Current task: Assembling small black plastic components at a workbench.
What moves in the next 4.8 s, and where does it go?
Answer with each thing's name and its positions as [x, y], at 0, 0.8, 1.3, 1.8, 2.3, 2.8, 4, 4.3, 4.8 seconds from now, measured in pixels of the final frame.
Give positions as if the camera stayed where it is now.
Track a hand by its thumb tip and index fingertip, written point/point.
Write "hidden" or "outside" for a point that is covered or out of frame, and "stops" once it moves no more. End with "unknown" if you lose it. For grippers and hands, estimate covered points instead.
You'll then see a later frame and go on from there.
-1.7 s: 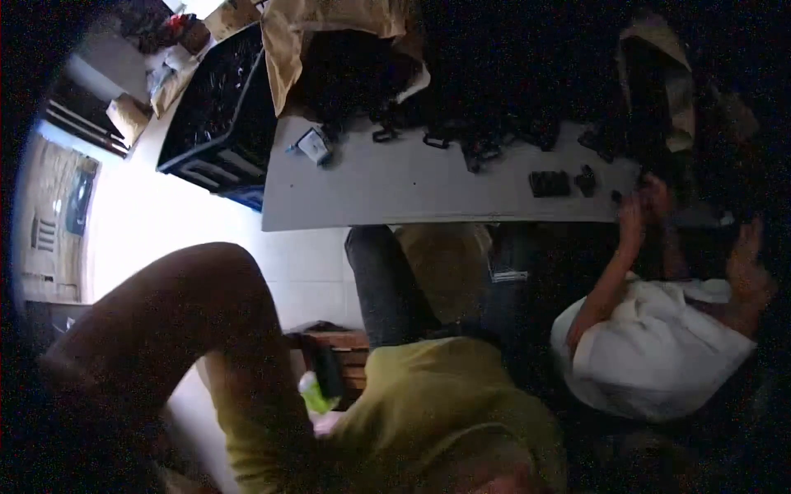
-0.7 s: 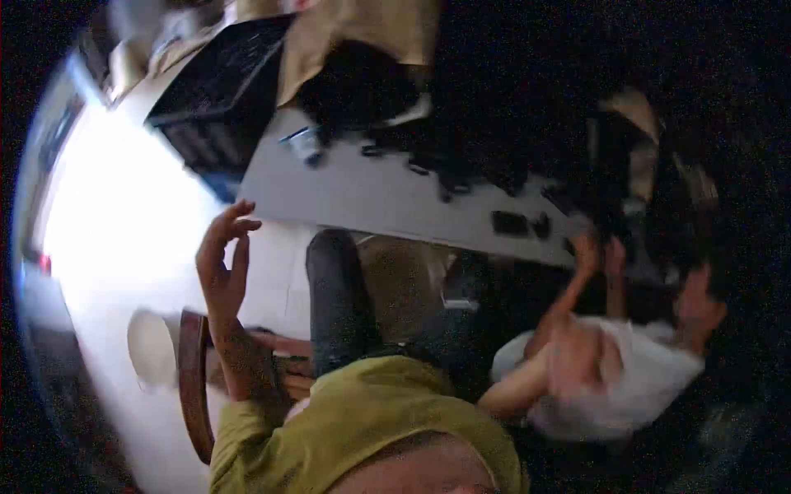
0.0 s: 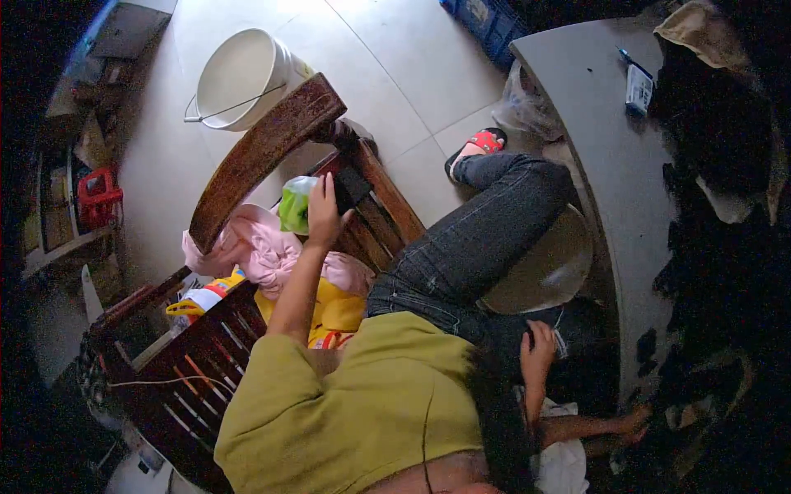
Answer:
blue and white cracker packet: [638, 89] [638, 89] [638, 89] [638, 89] [638, 89] [638, 89] [617, 76] [669, 193] [633, 401]
black oval plastic housing: hidden hidden hidden hidden hidden [655, 336] [641, 312] [645, 310] [654, 314]
left hand: [348, 207]/[329, 171] [389, 244]/[403, 220] [418, 204]/[429, 187] [486, 192]/[517, 190] [546, 246]/[577, 255] [627, 261]/[644, 257] [603, 82]/[598, 65] [649, 177]/[646, 165] [636, 384]/[637, 379]
right hand: [526, 334]/[530, 323] outside outside [480, 277]/[484, 276] [463, 263]/[465, 268] [635, 320]/[639, 324] [634, 292]/[639, 298] [635, 287]/[639, 294] [619, 244]/[633, 251]

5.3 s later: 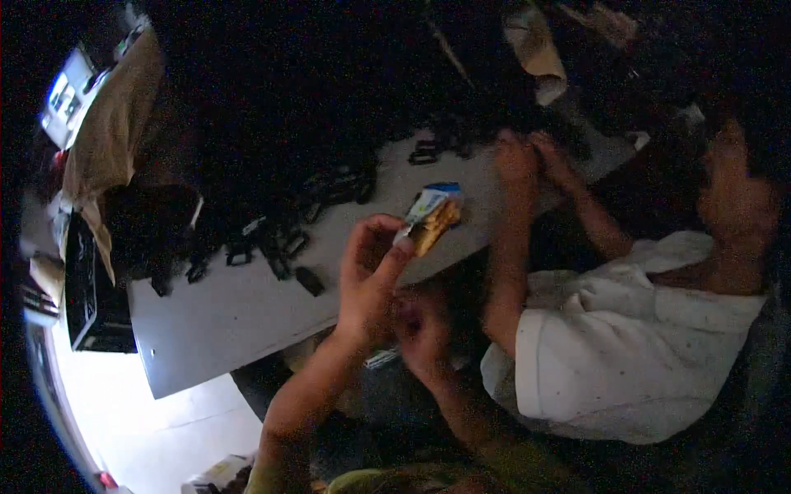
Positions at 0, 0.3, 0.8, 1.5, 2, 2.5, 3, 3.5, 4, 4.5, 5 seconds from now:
blue and white cracker packet: [431, 217] [399, 241] [344, 295] [325, 296] [308, 310] [299, 301] [282, 299] [263, 331] [237, 340] [140, 337] [144, 291]
square yellow cracker: hidden hidden [387, 281] [374, 287] [380, 291] [571, 204] [582, 195] [317, 325] outside [325, 493] [335, 480]
left hand: [415, 243]/[409, 232] [394, 269]/[377, 253] [339, 289]/[342, 262] [366, 297]/[345, 252] [377, 301]/[299, 260] [309, 291]/[298, 263] [296, 293]/[287, 262] [275, 314]/[272, 278] [256, 324]/[264, 285] [146, 327]/[135, 313] [139, 296]/[126, 287]
right hand: [387, 307]/[397, 295] [410, 284]/[422, 281] [394, 310]/[402, 305] [397, 306]/[404, 300] [390, 312]/[400, 304] [555, 230]/[544, 215] [570, 224]/[557, 212] [338, 345]/[350, 338] [361, 492]/[366, 478] [339, 481]/[321, 464] [350, 471]/[335, 474]

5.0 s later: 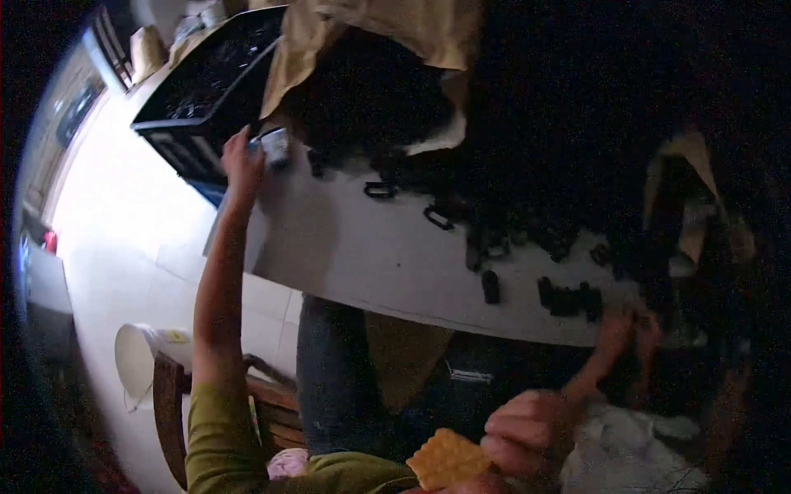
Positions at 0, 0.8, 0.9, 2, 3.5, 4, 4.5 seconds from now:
square yellow cracker: [447, 459] [489, 353] [484, 374] [503, 490] outside hidden hidden
left hand: [254, 144]/[248, 126] [281, 215]/[290, 207] [281, 215]/[290, 207] [274, 215]/[282, 209] [344, 207]/[352, 184] [332, 221]/[332, 188] [326, 224]/[327, 191]
right hand: [462, 455]/[465, 454] [510, 352]/[511, 345] [502, 360]/[502, 354] [516, 469]/[517, 468] unknown

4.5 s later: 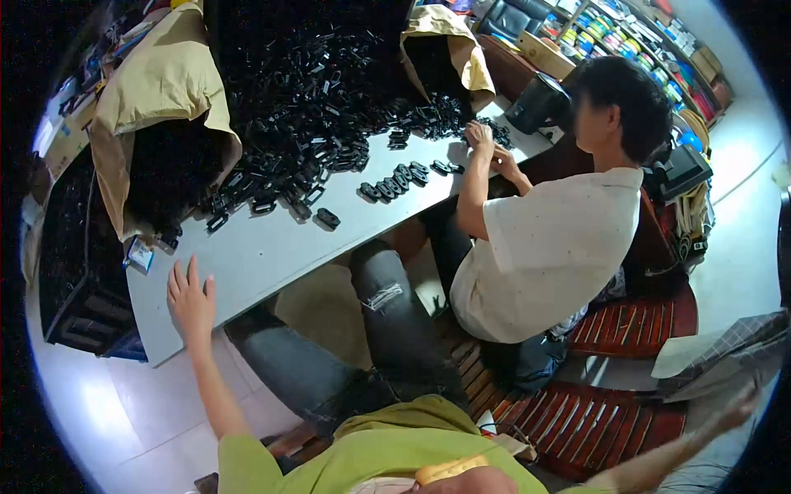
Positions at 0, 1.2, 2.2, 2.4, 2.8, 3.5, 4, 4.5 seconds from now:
black oval plastic housing: [328, 219] [328, 219] [274, 254] [247, 248] [284, 236] [304, 236] [315, 240] [311, 253]
handful of black plastic clips: hidden hidden hidden [194, 194] [207, 214] [236, 222] stops
left hand: [209, 278]/[193, 255] [203, 289]/[189, 264] [213, 200]/[195, 178] [212, 203]/[198, 185] [218, 220]/[211, 215] [279, 246]/[259, 242] [280, 234]/[277, 221] [289, 245]/[291, 244]

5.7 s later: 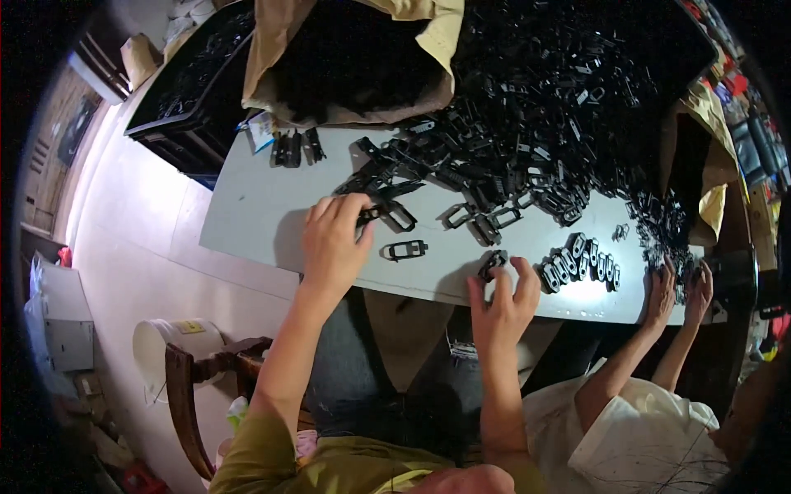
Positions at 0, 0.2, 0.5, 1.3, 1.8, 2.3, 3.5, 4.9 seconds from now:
black oval plastic housing: [493, 264] [502, 263] [487, 293] [462, 328] [496, 272] [509, 277] [555, 271] hidden
black plastic clip: [367, 216] [373, 258] [431, 280] [441, 316] hidden hidden hidden hidden
black plastic clip: hidden hidden hidden hidden [376, 189] [350, 209] hidden hidden
left hand: [369, 226]/[365, 205] [389, 251]/[388, 242] [421, 264]/[422, 268] [441, 322]/[446, 305] [376, 194]/[373, 175] [368, 206]/[369, 193] [408, 268]/[413, 254] [458, 270]/[462, 254]
right hand: [479, 277]/[499, 269] [491, 272]/[517, 262] [487, 295]/[496, 275] [462, 330]/[474, 316] [502, 288]/[509, 273] [499, 287]/[509, 269] [548, 293]/[560, 277] [472, 299]/[476, 269]

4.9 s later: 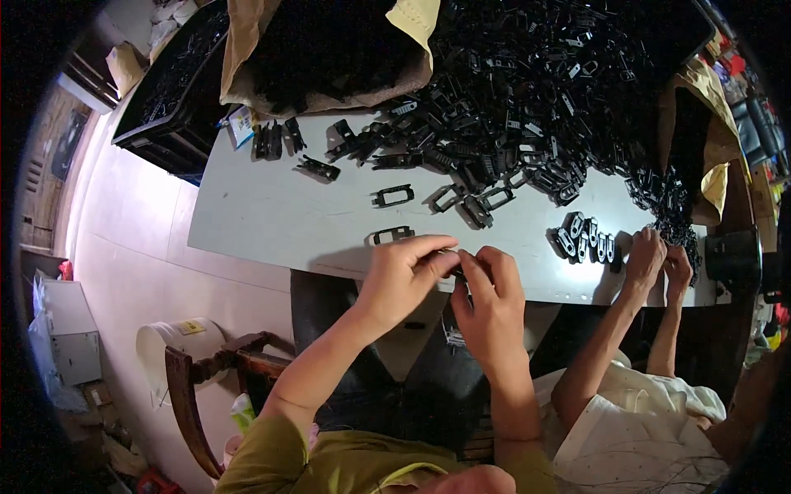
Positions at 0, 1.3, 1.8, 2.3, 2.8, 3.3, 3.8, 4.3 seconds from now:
black plastic clip: [318, 169] [311, 160] [315, 161] [324, 229] [395, 258] [403, 272] [408, 276] [413, 288]
black oval plastic housing: [457, 267] [495, 244] [488, 256] [486, 270] [435, 271] [438, 275] [446, 291] [445, 294]
row of black plastic housings: [585, 241] [548, 232] [535, 235] stops
left hand: [446, 256]/[450, 238] [310, 198]/[325, 173] [305, 196]/[317, 172] [342, 234]/[335, 208] [404, 247]/[406, 252] [417, 267]/[417, 258] [423, 270]/[421, 282] [429, 293]/[429, 283]
right hand: [462, 285]/[464, 254] [503, 237]/[531, 207] [494, 273]/[501, 253] [480, 279]/[491, 259] [438, 288]/[443, 258] [440, 295]/[443, 268] [451, 309]/[459, 282] [442, 317]/[447, 285]

